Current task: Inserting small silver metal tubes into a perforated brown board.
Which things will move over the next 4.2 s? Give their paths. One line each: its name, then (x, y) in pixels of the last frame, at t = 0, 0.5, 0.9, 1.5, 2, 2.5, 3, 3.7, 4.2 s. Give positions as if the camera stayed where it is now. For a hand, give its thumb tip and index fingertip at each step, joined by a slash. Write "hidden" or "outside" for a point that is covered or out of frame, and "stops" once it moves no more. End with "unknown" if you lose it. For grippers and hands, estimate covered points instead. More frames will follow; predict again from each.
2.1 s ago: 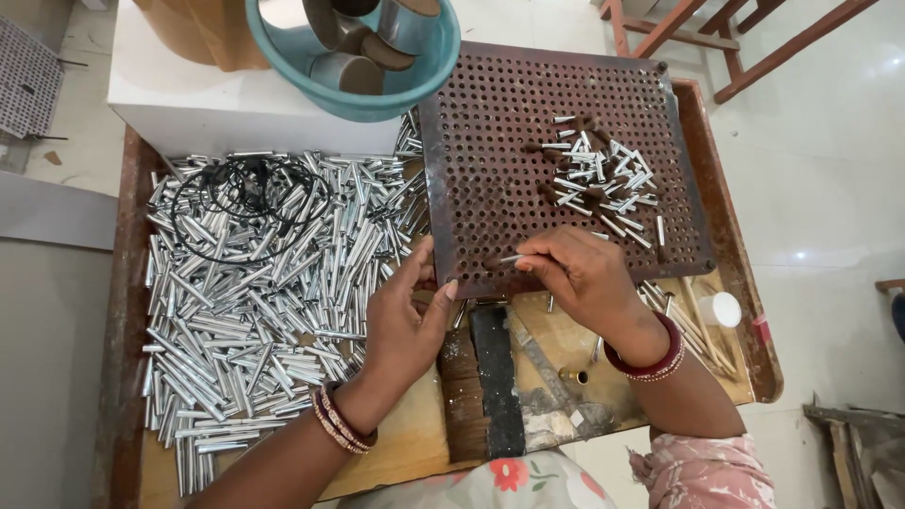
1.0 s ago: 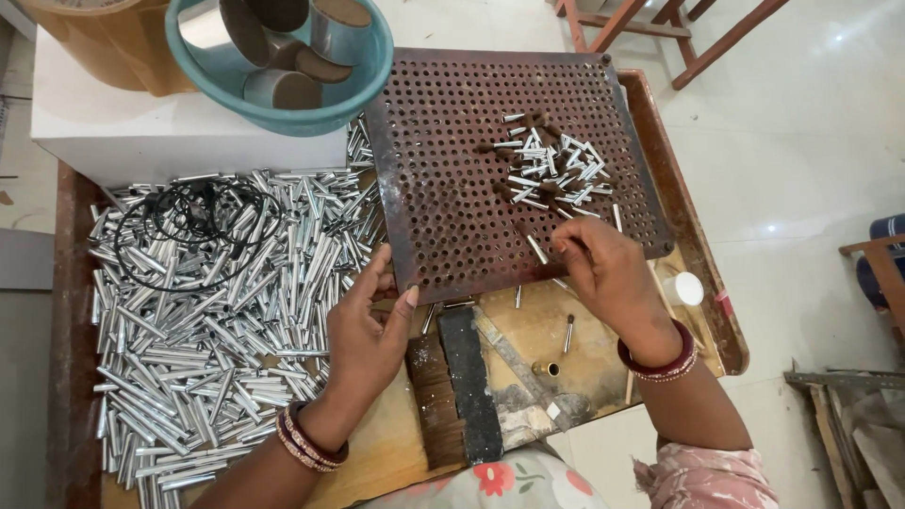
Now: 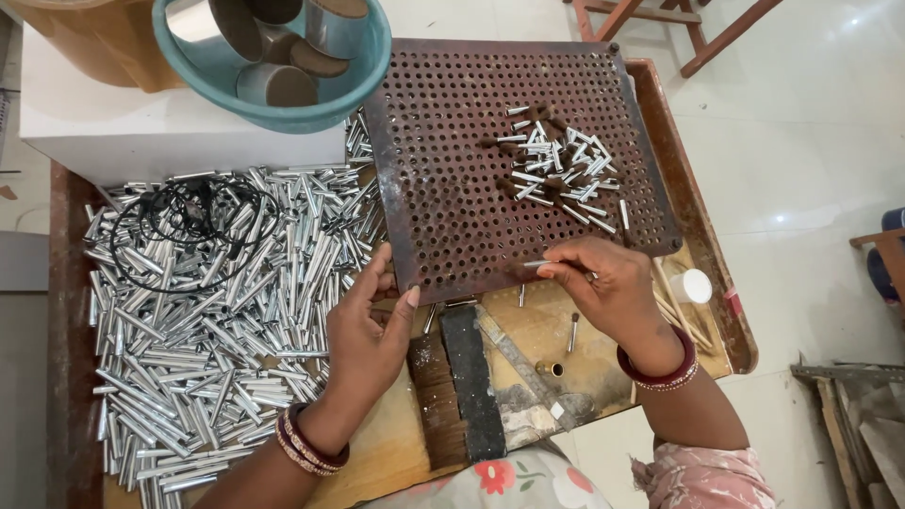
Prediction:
silver tube with brown bristles: (539, 199) (539, 199) (522, 210) (533, 214) (533, 214) hidden hidden hidden hidden
silver tube with brown bristles: (574, 213) (574, 213) (570, 233) (563, 263) hidden hidden hidden hidden hidden
silver tube with brown bristles: hidden hidden hidden hidden hidden (580, 194) (567, 239) hidden hidden
right hand: (547, 263)/(554, 251) (494, 268)/(534, 253) (539, 214)/(545, 207) (580, 263)/(584, 252) (520, 248)/(558, 242) (585, 196)/(590, 193) (587, 236)/(589, 223) (555, 232)/(576, 232) (575, 245)/(579, 236)

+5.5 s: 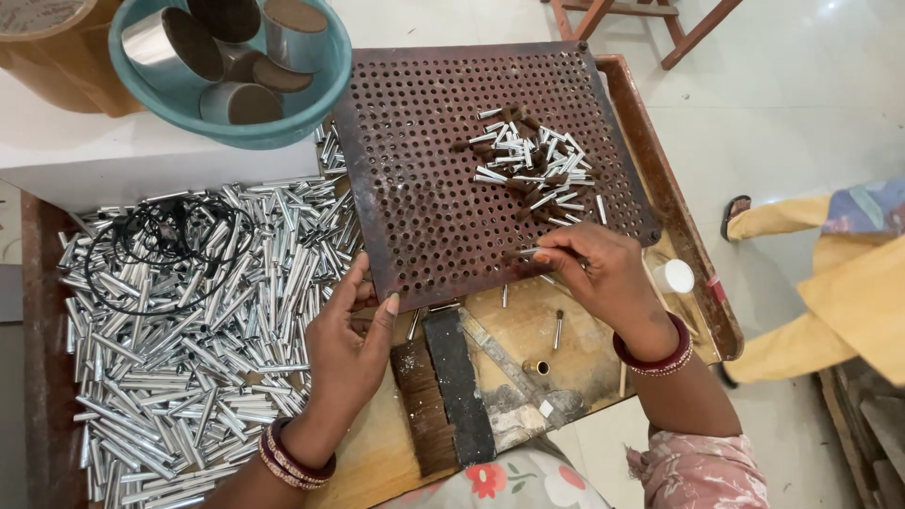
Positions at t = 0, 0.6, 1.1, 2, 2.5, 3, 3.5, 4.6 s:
silver tube with brown bristles: hidden hidden (485, 178) (485, 178) (485, 178) (472, 189) (483, 218) (490, 219)
right hand: (540, 251)/(546, 240) (500, 244)/(540, 236) (563, 232)/(569, 228) (489, 245)/(519, 233) (476, 243)/(513, 248) (495, 188)/(475, 174) (496, 223)/(483, 193) (481, 260)/(520, 244)

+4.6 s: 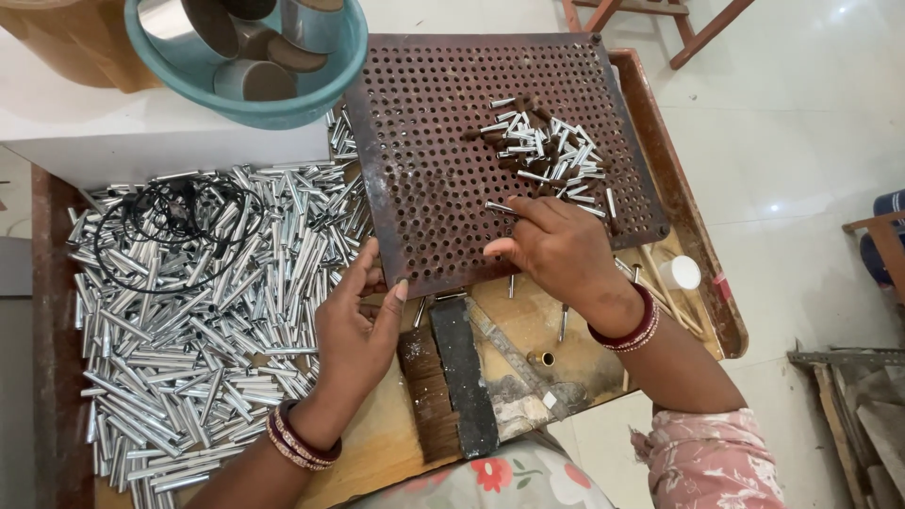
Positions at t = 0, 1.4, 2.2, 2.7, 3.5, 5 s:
silver tube with brown bristles: hidden (596, 206) (598, 207) (511, 241) hidden hidden
right hand: (488, 249)/(527, 234) (523, 243)/(554, 238) (599, 217)/(605, 213) (523, 245)/(531, 233) (588, 199)/(601, 185) (477, 228)/(505, 226)

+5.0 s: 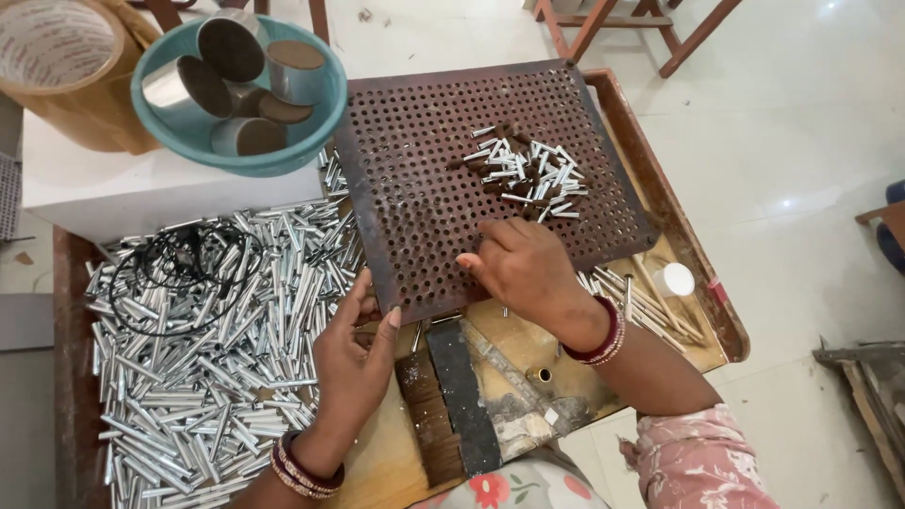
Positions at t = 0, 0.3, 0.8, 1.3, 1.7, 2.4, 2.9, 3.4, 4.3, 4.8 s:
silver tube with brown bristles: hidden hidden (560, 217) (497, 275) (488, 283) hidden hidden hidden hidden hidden
silver tube with brown bristles: hidden hidden hidden hidden hidden hidden (532, 216) (535, 249) hidden hidden
silver tube with brown bristles: hidden hidden (527, 216) (527, 216) (527, 216) (519, 226) (510, 235) (510, 235) (521, 230) (527, 228)
right hand: (467, 258)/(494, 254) (554, 212)/(558, 207) (574, 230)/(575, 223) (512, 277)/(510, 262) (499, 279)/(505, 270) (538, 216)/(527, 215) (543, 219)/(549, 207) (556, 242)/(557, 235) (497, 242)/(517, 228) (543, 228)/(539, 215)

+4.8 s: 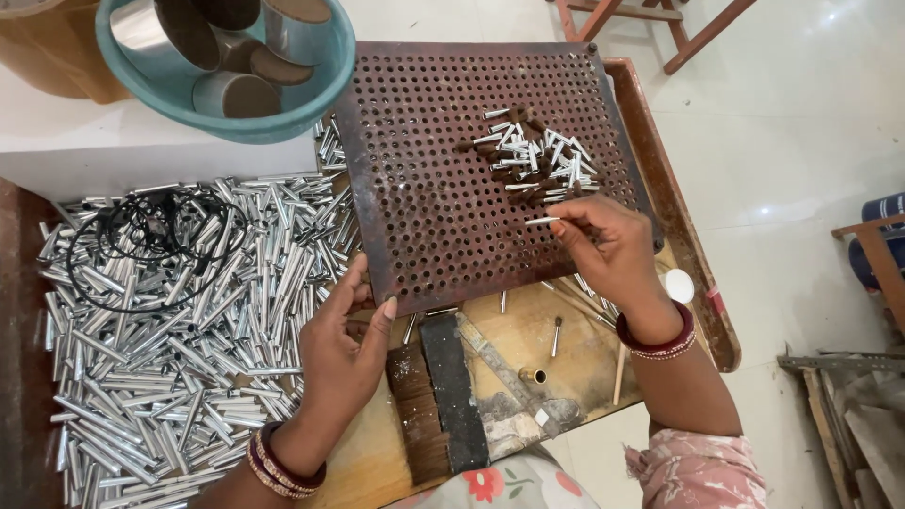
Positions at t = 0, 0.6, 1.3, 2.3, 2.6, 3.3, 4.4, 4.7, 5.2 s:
silver tube with brown bristles: hidden hidden hidden (552, 200) (553, 208) (526, 211) hidden hidden hidden
right hand: (554, 222)/(552, 208) (527, 224)/(545, 221) (560, 217)/(555, 200) (563, 199)/(564, 192) (562, 214)/(565, 210) (538, 210)/(542, 200) (493, 228)/(497, 217) (471, 226)/(487, 219) (534, 186)/(536, 174)

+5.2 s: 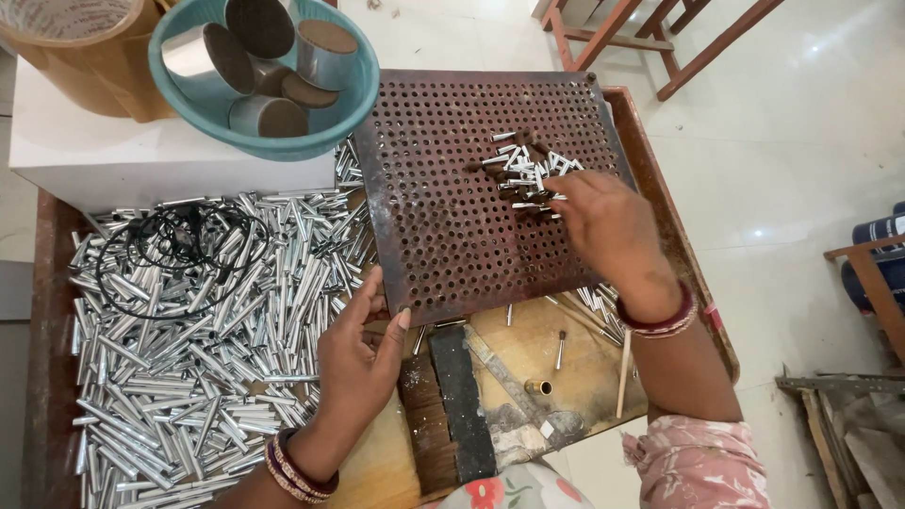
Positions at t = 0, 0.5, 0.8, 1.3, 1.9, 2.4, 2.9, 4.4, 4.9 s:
silver tube with brown bristles: hidden (494, 176) (496, 215) (496, 215) (486, 213) (478, 210) hidden hidden hidden
right hand: (540, 203)/(542, 191) (511, 187)/(512, 175) (498, 203)/(492, 182) (509, 218)/(482, 195) (506, 234)/(479, 207) (489, 207)/(487, 197) (496, 192)/(509, 187) (494, 195)/(516, 186) (578, 210)/(559, 197)

